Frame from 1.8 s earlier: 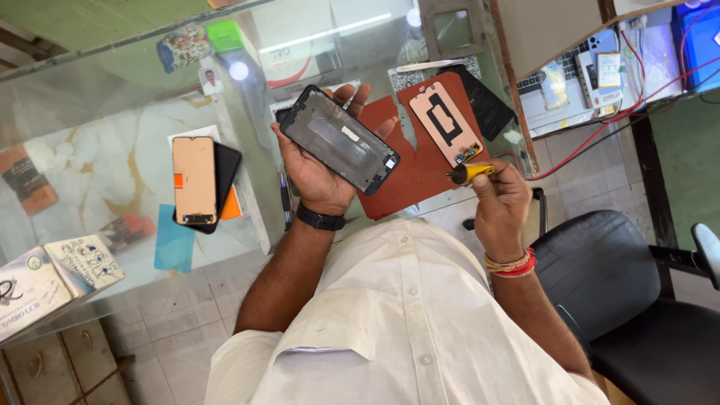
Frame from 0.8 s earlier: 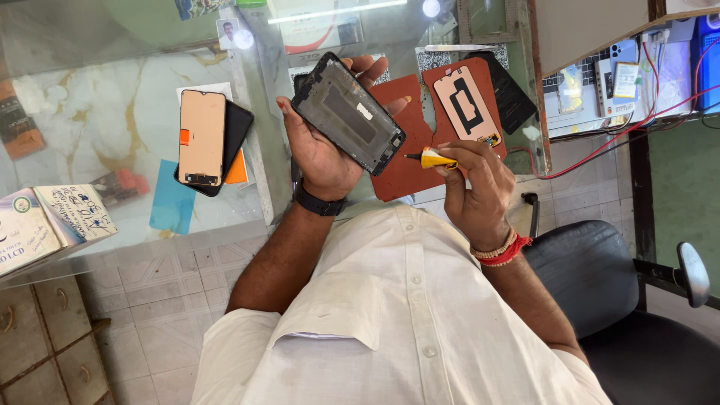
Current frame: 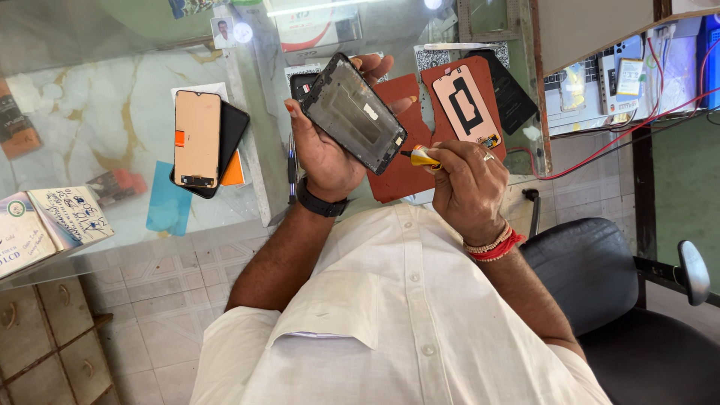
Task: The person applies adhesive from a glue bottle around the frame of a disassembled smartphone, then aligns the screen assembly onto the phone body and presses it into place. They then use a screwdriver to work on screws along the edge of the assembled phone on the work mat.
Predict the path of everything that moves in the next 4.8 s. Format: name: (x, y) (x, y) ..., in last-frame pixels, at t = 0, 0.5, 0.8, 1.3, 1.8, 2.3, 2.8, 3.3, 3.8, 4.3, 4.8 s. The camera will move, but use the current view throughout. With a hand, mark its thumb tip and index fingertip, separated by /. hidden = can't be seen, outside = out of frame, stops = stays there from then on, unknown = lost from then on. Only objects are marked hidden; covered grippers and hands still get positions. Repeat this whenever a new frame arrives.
yellow glue tube: (425, 158) (425, 158) (425, 155) (428, 155) (430, 154) (434, 152) (433, 152) (432, 155) (419, 172) (414, 177) (410, 179)
left hand: (284, 106)/(360, 67) (287, 109)/(363, 68) (287, 110)/(362, 72) (289, 109)/(364, 70) (292, 108)/(367, 72) (292, 108)/(365, 70) (294, 108)/(367, 70) (293, 110)/(366, 70) (287, 107)/(357, 66) (290, 110)/(361, 68) (295, 116)/(360, 69)
right hand: (427, 156)/(435, 152) (427, 156)/(434, 154) (428, 153)/(435, 151) (430, 151)/(437, 150) (433, 149)/(442, 148) (437, 147)/(442, 145) (434, 150)/(443, 149) (435, 152)/(443, 151) (424, 168)/(427, 166) (414, 174)/(421, 172) (408, 175)/(419, 173)

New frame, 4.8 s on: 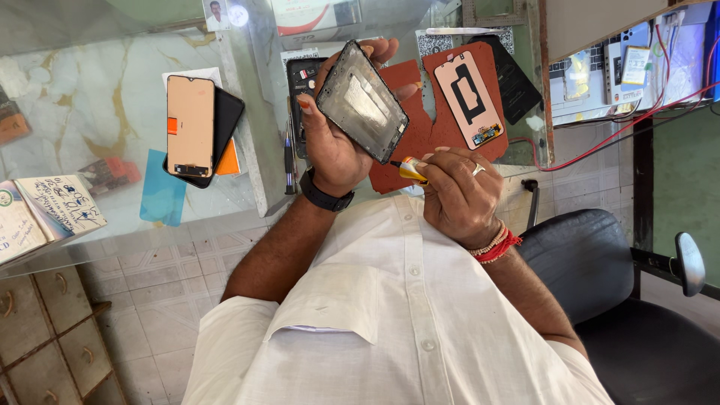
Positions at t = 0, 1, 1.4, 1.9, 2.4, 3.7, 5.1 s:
black phone body frame: (362, 102) (359, 102) (332, 107) (285, 124) (261, 133) (275, 118) (303, 106)
yellow glue tube: (413, 170) (413, 173) (456, 129) (351, 110) (331, 112) (314, 66) (362, 34)
left hand: (295, 103)/(362, 54) (289, 98)/(361, 55) (261, 75)/(328, 61) (217, 87)/(278, 76) (194, 93)/(254, 92) (204, 92)/(261, 66) (231, 98)/(287, 63)
right hand: (411, 166)/(422, 164) (420, 168)/(423, 166) (471, 131)/(468, 122) (380, 100)/(382, 89) (364, 103)/(368, 93) (338, 52)/(350, 43) (452, 120)/(490, 103)

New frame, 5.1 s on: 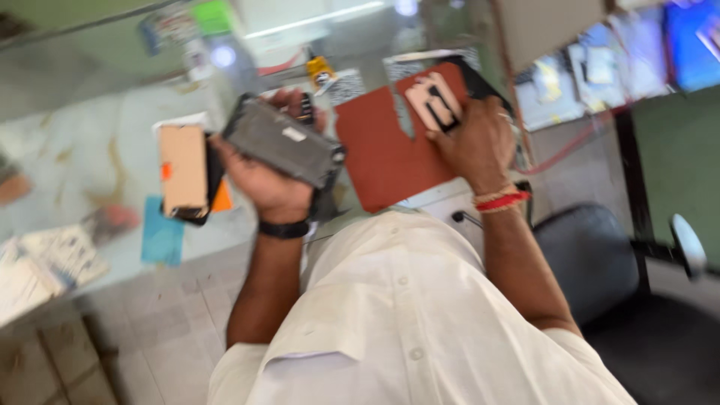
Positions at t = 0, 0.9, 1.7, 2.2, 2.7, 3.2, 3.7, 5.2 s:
black phone body frame: (283, 141) (287, 141) (290, 141) (290, 141) (293, 140) (292, 139) (293, 137) (346, 123)
screen assembly, copper back with black marking: (434, 104) (452, 111) (438, 104) (437, 101) (439, 95) (439, 86) (445, 86) (379, 116)
left hand: (212, 141)/(264, 102) (212, 145)/(268, 104) (215, 141)/(271, 100) (217, 143)/(270, 99) (219, 140)/(274, 97) (217, 138)/(270, 94) (212, 136)/(273, 100) (293, 105)/(332, 77)
right hand: (430, 135)/(464, 115) (463, 113)/(462, 113) (438, 143)/(440, 90) (439, 139)/(430, 87) (435, 136)/(429, 90) (439, 124)/(433, 75) (482, 122)/(441, 79) (378, 155)/(376, 112)

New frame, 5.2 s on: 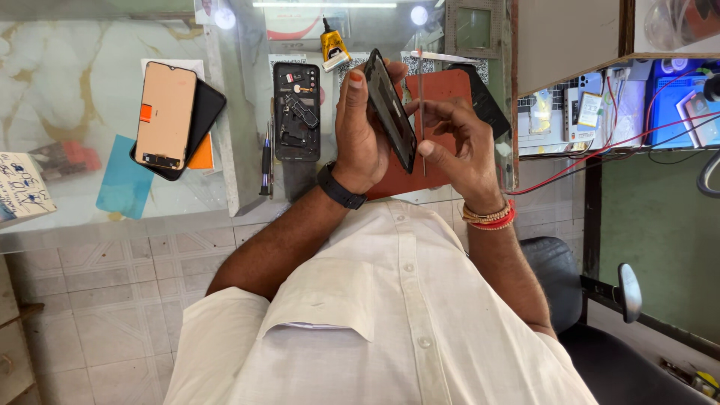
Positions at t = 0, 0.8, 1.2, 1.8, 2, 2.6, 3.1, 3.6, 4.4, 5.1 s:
black phone body frame: (390, 110) (395, 114) (396, 117) (398, 121) (398, 121) (402, 122) (398, 122) (398, 115) (386, 115) (375, 115)
screen assembly, copper back with black marking: (423, 110) (410, 113) (408, 116) (409, 119) (407, 119) (408, 121) (405, 116) (405, 112) (393, 111) (378, 115)
left hand: (349, 81)/(383, 63) (362, 79)/(390, 71) (367, 81)/(394, 76) (373, 86)/(399, 79) (371, 86)/(398, 82) (377, 85)/(401, 82) (370, 84)/(400, 76) (367, 81)/(400, 74) (351, 80)/(394, 67) (320, 76)/(379, 71)
right hand: (419, 146)/(419, 106) (406, 148)/(412, 110) (405, 146)/(410, 111) (405, 143)/(410, 109) (405, 147)/(408, 112) (406, 152)/(411, 114) (402, 155)/(414, 111) (401, 153)/(420, 108) (390, 148)/(414, 104) (447, 125)/(467, 94)

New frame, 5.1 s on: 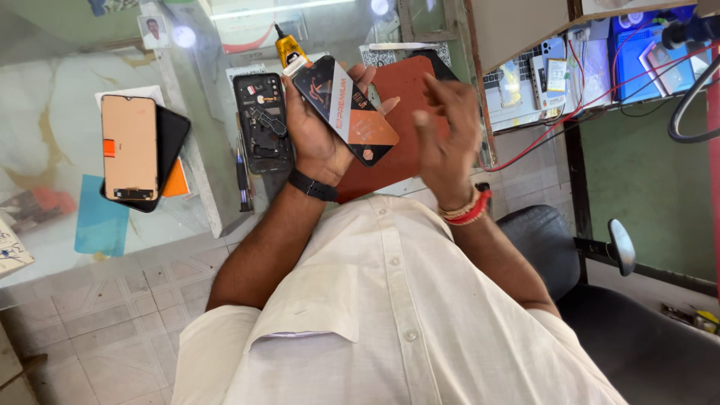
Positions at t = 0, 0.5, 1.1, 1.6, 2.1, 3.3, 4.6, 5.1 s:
black phone body frame: (343, 111) (344, 119) (346, 121) (344, 123) (345, 125) (361, 113) (408, 138) (407, 127)
screen assembly, copper back with black marking: (345, 110) (346, 117) (349, 120) (346, 122) (348, 124) (362, 113) (406, 142) (402, 136)
left hand: (280, 80)/(339, 66) (284, 89)/(343, 73) (294, 91)/(352, 84) (294, 92)/(354, 86) (293, 91)/(353, 84) (286, 78)/(351, 56) (364, 129)/(359, 101) (398, 119)/(399, 112)
right hand: (413, 111)/(428, 77) (384, 152)/(390, 143) (385, 151)/(384, 144) (382, 151)/(382, 144) (377, 157)/(376, 154) (385, 145)/(374, 141) (404, 131)/(416, 123) (399, 135)/(416, 102)

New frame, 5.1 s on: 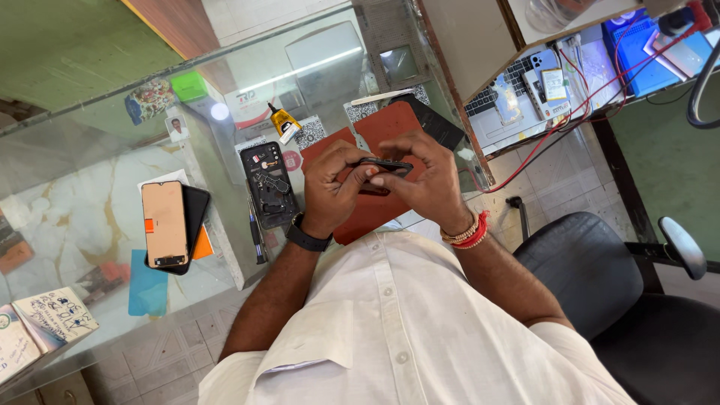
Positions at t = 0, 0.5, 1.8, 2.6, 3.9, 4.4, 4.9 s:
black phone body frame: (382, 171) (380, 176) (379, 182) (391, 170) (367, 191) (358, 192) (380, 183)
screen assembly, copper back with black marking: (379, 180) (378, 184) (379, 184) (391, 168) hidden hidden hidden
left hand: (373, 166)/(373, 159) (372, 171)/(370, 163) (385, 183)/(378, 162) (367, 181)/(361, 172) (352, 219)/(357, 203) (332, 209)/(324, 183) (395, 213)/(378, 190)
right hand: (376, 179)/(385, 148) (386, 178)/(390, 168) (382, 188)/(392, 180) (414, 168)/(423, 159) (400, 207)/(403, 190) (395, 199)/(396, 192) (411, 208)/(416, 182)

